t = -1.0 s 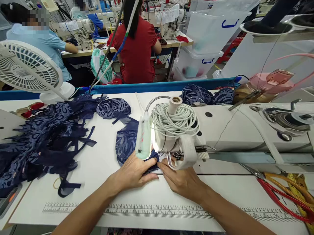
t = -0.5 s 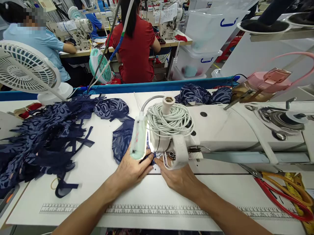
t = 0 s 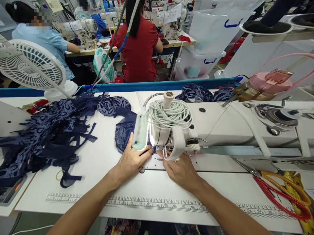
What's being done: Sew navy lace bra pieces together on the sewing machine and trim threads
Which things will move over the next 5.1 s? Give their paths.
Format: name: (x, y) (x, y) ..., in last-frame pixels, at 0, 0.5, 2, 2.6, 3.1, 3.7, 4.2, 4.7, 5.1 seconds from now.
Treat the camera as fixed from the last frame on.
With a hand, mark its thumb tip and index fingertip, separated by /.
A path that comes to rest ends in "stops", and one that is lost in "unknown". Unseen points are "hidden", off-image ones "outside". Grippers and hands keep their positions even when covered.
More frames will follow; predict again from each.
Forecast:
navy lace bra: (130, 136) (128, 134) (124, 168) (160, 205) (168, 184) (165, 181) (154, 176) stops
left hand: (143, 154)/(152, 155) (142, 154)/(153, 153) (130, 188)/(140, 186) (140, 170)/(144, 163) (160, 201)/(163, 184) (113, 197)/(129, 188) (162, 204)/(159, 181) (157, 185)/(159, 172) (158, 189)/(161, 176)
right hand: (166, 156)/(157, 151) (167, 157)/(158, 153) (138, 184)/(141, 180) (190, 187)/(179, 178) (169, 171)/(165, 170) (154, 162)/(159, 163) (156, 159)/(159, 159) (164, 167)/(159, 169) (153, 160)/(158, 160)

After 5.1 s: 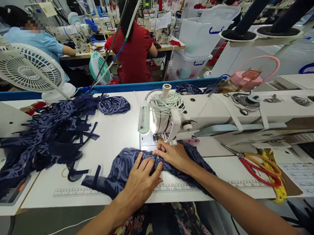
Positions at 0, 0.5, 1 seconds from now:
navy lace bra: (157, 164) (160, 165) outside
left hand: (160, 175)/(162, 163) (142, 200)/(145, 183) unknown
right hand: (154, 151)/(159, 150) (188, 199)/(177, 182) outside

